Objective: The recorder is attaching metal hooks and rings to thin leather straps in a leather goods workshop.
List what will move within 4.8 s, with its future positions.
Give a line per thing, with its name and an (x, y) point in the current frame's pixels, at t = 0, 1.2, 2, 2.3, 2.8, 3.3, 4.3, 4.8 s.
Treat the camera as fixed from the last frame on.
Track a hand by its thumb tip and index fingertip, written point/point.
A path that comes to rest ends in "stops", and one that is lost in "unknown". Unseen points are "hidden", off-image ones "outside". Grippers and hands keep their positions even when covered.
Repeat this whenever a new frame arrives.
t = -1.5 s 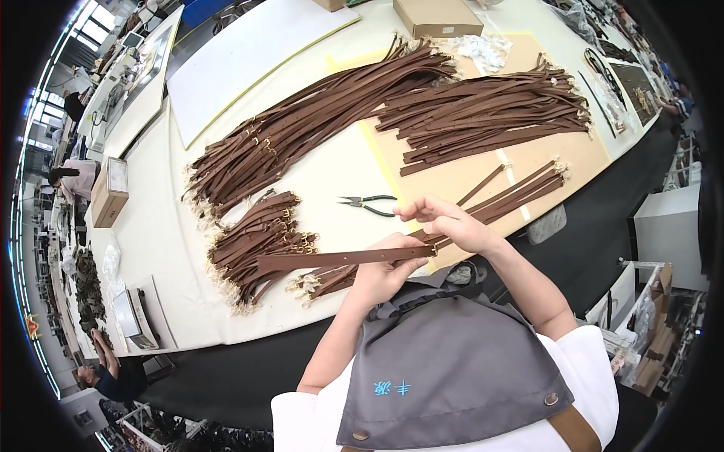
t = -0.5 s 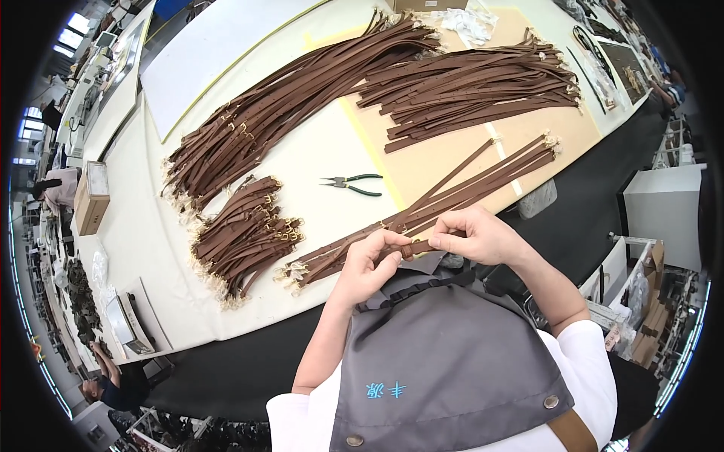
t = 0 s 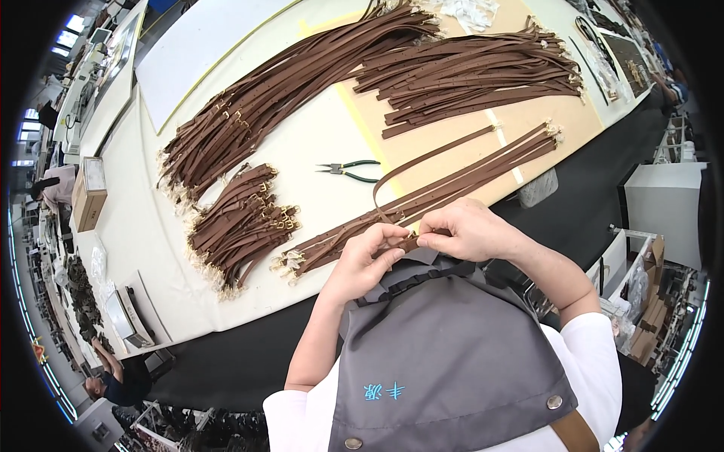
brown leather strap with gold buckle: (405, 234) (403, 229) (386, 226) (381, 227) (418, 266) (397, 243) (454, 199) (439, 189)
left hand: (400, 251)/(405, 233) (402, 256)/(391, 248) (377, 248)/(367, 244) (376, 251)/(366, 250) (370, 259)/(360, 262) (298, 276)/(294, 278) (370, 267)/(365, 257) (369, 223)/(355, 217)
right hand: (425, 243)/(429, 240) (415, 251)/(422, 249) (395, 245)/(402, 244) (389, 249)/(396, 247) (373, 239)/(379, 244) (391, 242)/(394, 249) (543, 123)/(549, 126) (377, 218)/(383, 219)

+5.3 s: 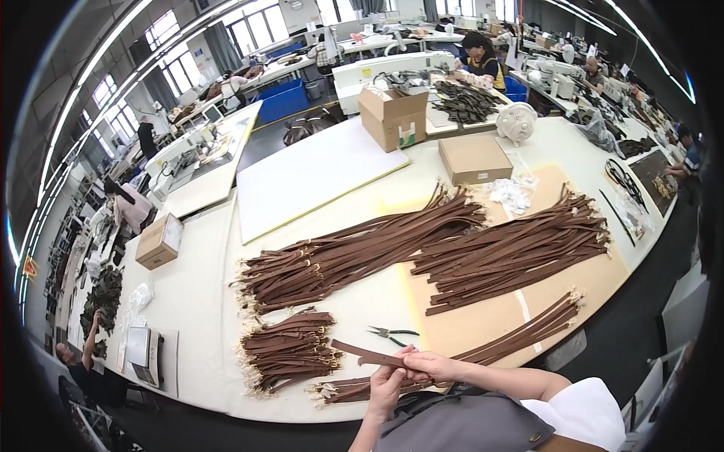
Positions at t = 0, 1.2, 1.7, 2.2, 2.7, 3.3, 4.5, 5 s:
brown leather strap with gold buckle: (436, 371) (392, 367) (388, 373) (383, 374) (380, 372) (380, 373) (372, 374) (371, 377)
left hand: (400, 366)/(404, 351) (371, 368)/(382, 353) (374, 373)/(391, 354) (374, 376)/(392, 358) (368, 371)/(386, 355) (366, 372)/(377, 358) (368, 375)/(386, 362) (361, 374)/(380, 369)
right hand: (407, 360)/(403, 375) (399, 368)/(407, 377) (393, 378)/(397, 385) (388, 379)/(381, 378) (383, 379)/(378, 374) (378, 380)/(371, 370) (378, 379)/(366, 368) (374, 383)/(362, 369)

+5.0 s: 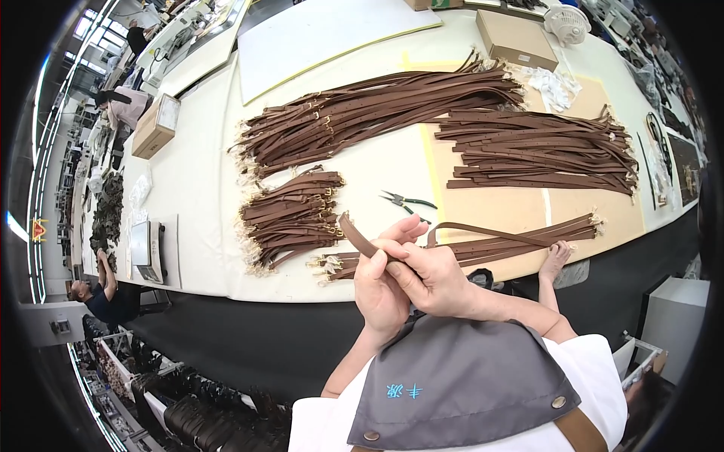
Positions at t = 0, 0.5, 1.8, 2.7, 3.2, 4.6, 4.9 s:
brown leather strap with gold buckle: (390, 260) (447, 233) (444, 263) (438, 254) (456, 264) (364, 259) (345, 244)
left hand: (377, 255)/(403, 251) (363, 254)/(391, 259) (362, 251)/(403, 235) (353, 229)/(386, 226) (413, 218)/(443, 217) (359, 269)/(371, 243) (343, 254)/(364, 238)
right hand: (393, 268)/(379, 248) (389, 273)/(385, 265) (380, 275)/(374, 251) (374, 255)/(369, 247) (428, 242)/(420, 236) (368, 261)/(371, 273) (364, 256)/(353, 249)

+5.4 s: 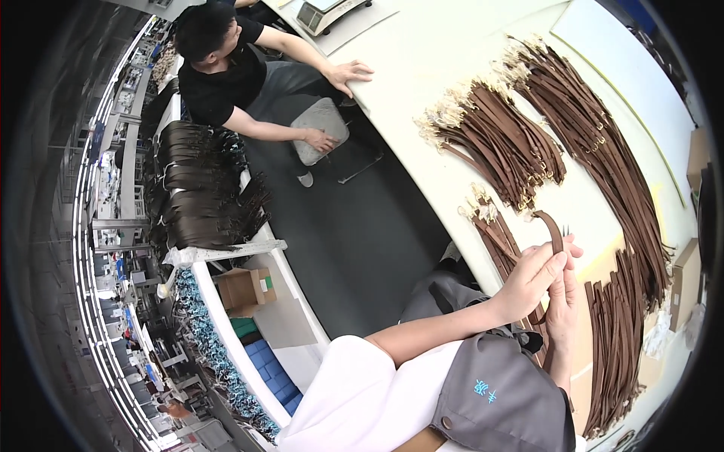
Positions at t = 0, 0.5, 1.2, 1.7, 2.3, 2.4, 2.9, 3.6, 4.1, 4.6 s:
brown leather strap with gold buckle: (558, 249) (574, 262) (589, 276) (581, 276) (550, 252) (545, 247) (544, 258) (539, 367) (538, 337) hidden
small bundle of brown leather straps: (511, 266) (511, 266) (511, 266) (511, 266) (511, 266) (511, 266) (511, 266) (511, 266) (492, 306) (488, 310)
left hand: (560, 255)/(573, 258) (578, 268)/(590, 273) (595, 252)/(605, 239) (583, 181)/(595, 192) (557, 226)/(556, 197) (550, 225)/(550, 199) (537, 197)/(537, 172) (484, 183)/(478, 158) (485, 242)/(488, 212) (481, 240)/(495, 238)
right hand: (559, 270)/(549, 254) (572, 284)/(566, 264) (587, 281)/(574, 286) (592, 289)/(563, 288) (554, 251)/(542, 256) (547, 250)/(536, 252) (545, 264)/(535, 274) (549, 439)/(551, 437) (553, 412)/(573, 402) (551, 406)/(561, 398)

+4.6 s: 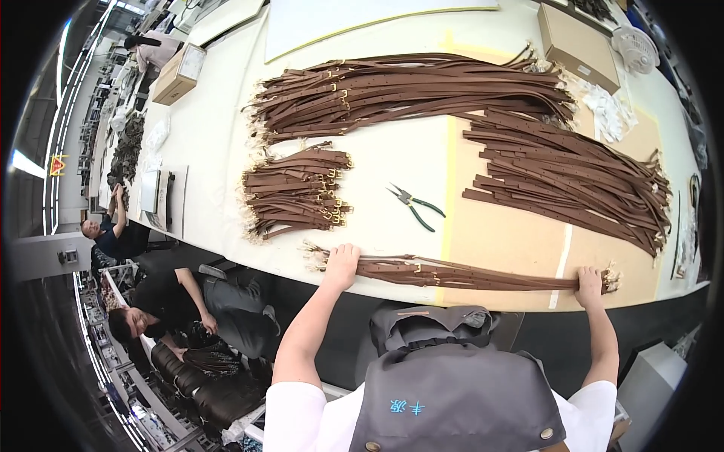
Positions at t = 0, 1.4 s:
small bundle of brown leather straps: (458, 276) (406, 125)
left hand: (348, 266)/(355, 255) (283, 125)/(279, 90)
right hand: (580, 289)/(580, 275) (527, 102)/(519, 66)

